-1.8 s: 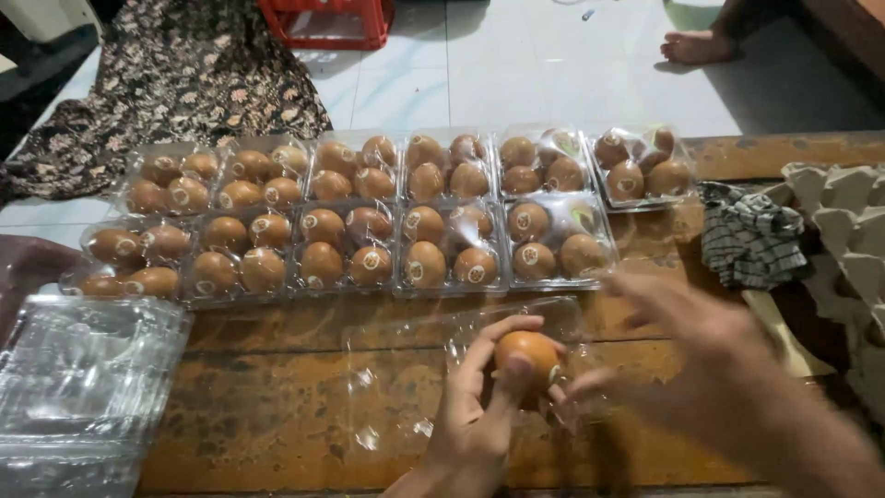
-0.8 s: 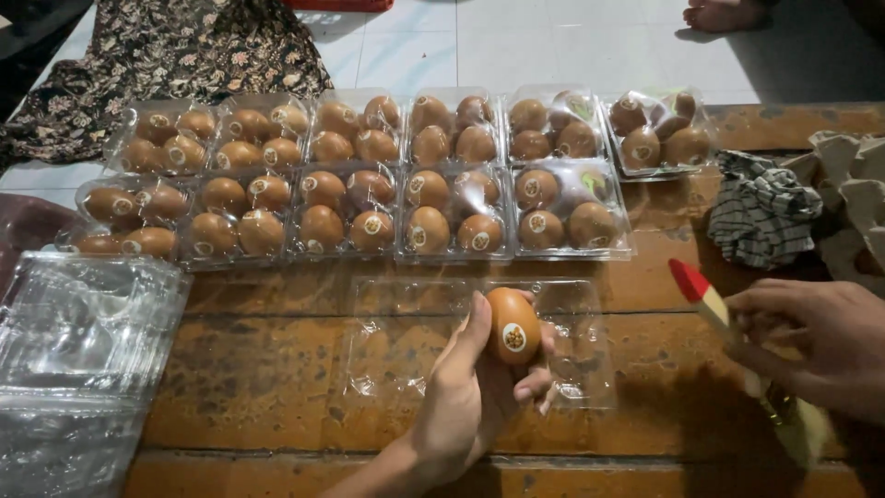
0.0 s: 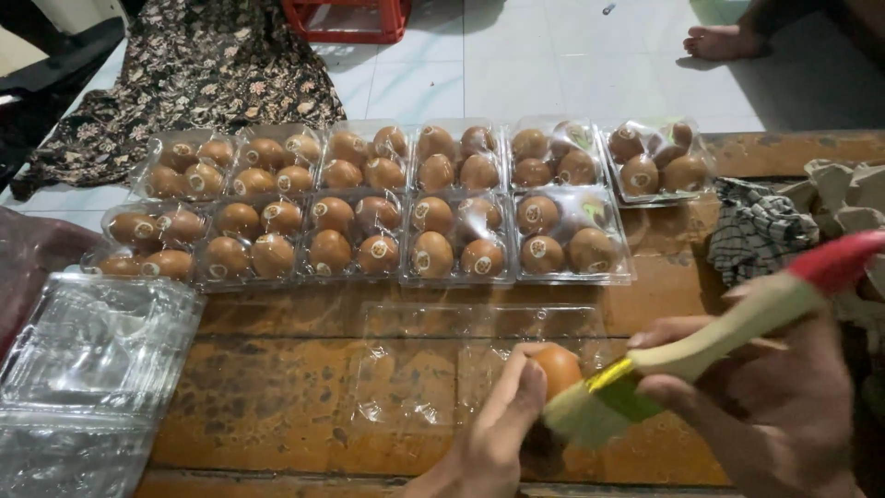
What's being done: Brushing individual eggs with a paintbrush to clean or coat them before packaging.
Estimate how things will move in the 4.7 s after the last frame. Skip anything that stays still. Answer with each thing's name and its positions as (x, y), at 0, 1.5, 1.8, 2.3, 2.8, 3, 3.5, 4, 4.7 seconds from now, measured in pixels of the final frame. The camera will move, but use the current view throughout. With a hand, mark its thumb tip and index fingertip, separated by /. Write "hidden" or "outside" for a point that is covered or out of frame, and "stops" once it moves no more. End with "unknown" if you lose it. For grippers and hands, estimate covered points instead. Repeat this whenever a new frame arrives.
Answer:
brown egg with sticker: (553, 373) (486, 401) (502, 436) (580, 350) (562, 356) (568, 350) stops
red-tipped wooden paintbrush: (708, 346) (794, 276) (799, 293) (801, 319) (773, 335) (727, 353) (779, 429) (779, 360) (761, 345)
open empty clear plastic egg box: (473, 367) (321, 380) (307, 364) stops
left hand: (537, 355)/(580, 376) (511, 417)/(480, 376) (513, 469)/(507, 401) (549, 328)/(594, 360) (540, 332)/(584, 347) (543, 335)/(586, 360) (550, 334)/(585, 356) (547, 338)/(581, 350) (556, 338)/(580, 355)
right hand: (658, 383)/(731, 305) (733, 298)/(833, 202) (706, 337)/(813, 232) (658, 375)/(703, 314) (653, 349)/(693, 322) (614, 383)/(650, 338) (624, 422)/(645, 424) (637, 381)/(681, 341) (655, 355)/(708, 322)

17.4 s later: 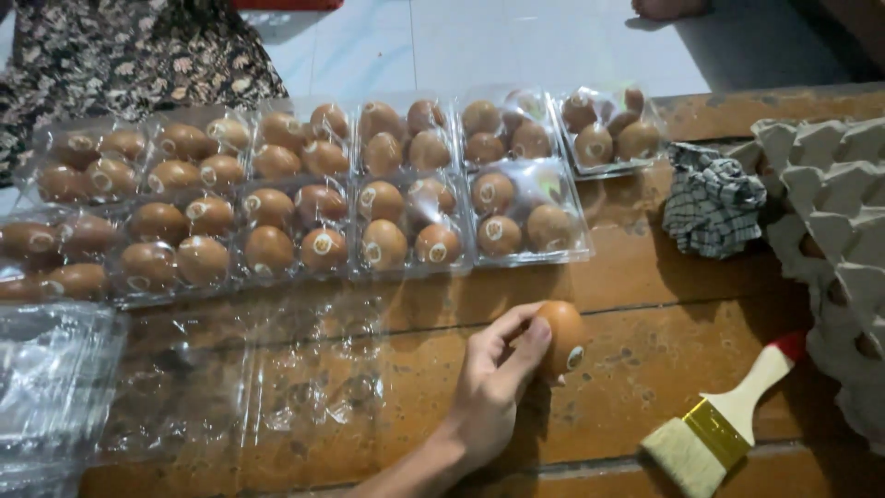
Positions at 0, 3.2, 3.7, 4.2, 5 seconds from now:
brown egg with sticker: (559, 339) (550, 336) (542, 331) (542, 325) (516, 316)
red-tipped wooden paintbrush: (729, 414) (729, 414) (729, 414) (729, 414) (706, 378)
left hand: (546, 324)/(571, 313) (534, 324)/(564, 310) (526, 320)/(557, 316) (526, 316)/(557, 298) (502, 331)/(541, 301)

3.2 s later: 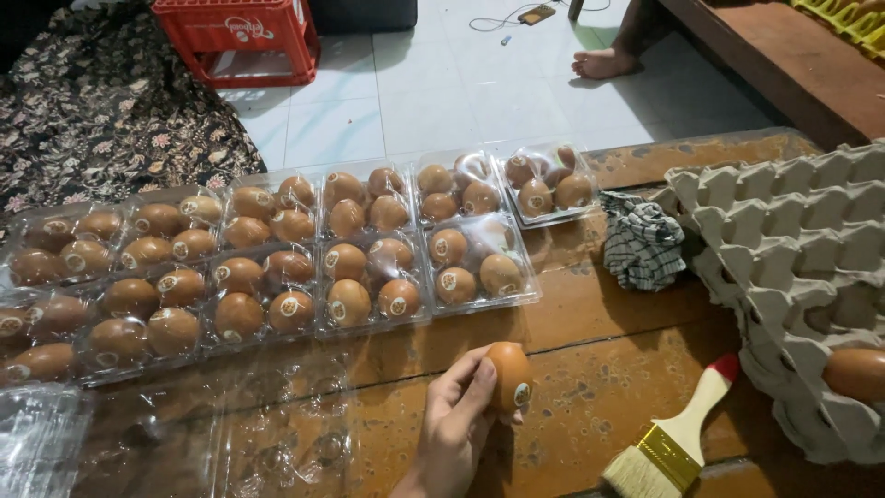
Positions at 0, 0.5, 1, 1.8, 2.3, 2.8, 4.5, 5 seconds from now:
brown egg with sticker: (507, 376) (499, 372) (499, 366) (467, 360) (469, 369) (484, 377) (483, 372) (494, 378)
red-tipped wooden paintbrush: (678, 432) (678, 432) (678, 432) (651, 404) (638, 287) (638, 312) hidden (661, 379)
left hand: (490, 366)/(520, 351) (482, 362)/(513, 356) (481, 359)/(512, 339) (453, 374)/(490, 344) (451, 374)/(493, 367) (469, 383)/(505, 345) (463, 379)/(484, 343) (468, 388)/(495, 351)

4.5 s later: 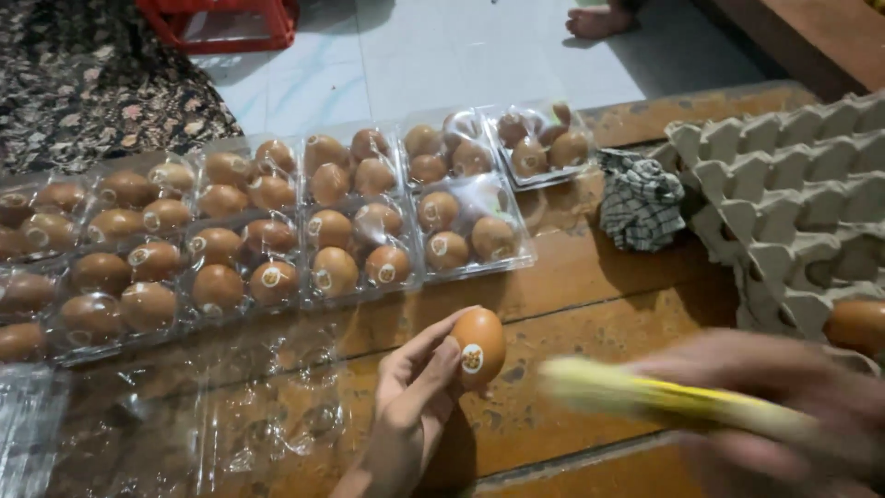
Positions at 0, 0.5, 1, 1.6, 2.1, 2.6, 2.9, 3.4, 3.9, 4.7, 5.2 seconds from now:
brown egg with sticker: (477, 346) (488, 352) (481, 354) (484, 348) (483, 357) (488, 360) (488, 366) (497, 368) (491, 351) (493, 356) (494, 359)
red-tipped wooden paintbrush: hidden (662, 347) (672, 360) (656, 387) (660, 321) (641, 317) (636, 308) (634, 324) (664, 300) (637, 296) (641, 324)
left hand: (456, 353)/(477, 317) (461, 362)/(489, 324) (460, 364)/(480, 321) (462, 358)/(487, 324) (459, 353)/(490, 327) (464, 356)/(502, 329) (468, 362)/(506, 328) (475, 369)/(511, 335) (463, 353)/(488, 305) (475, 364)/(497, 318) (474, 360)/(503, 329)

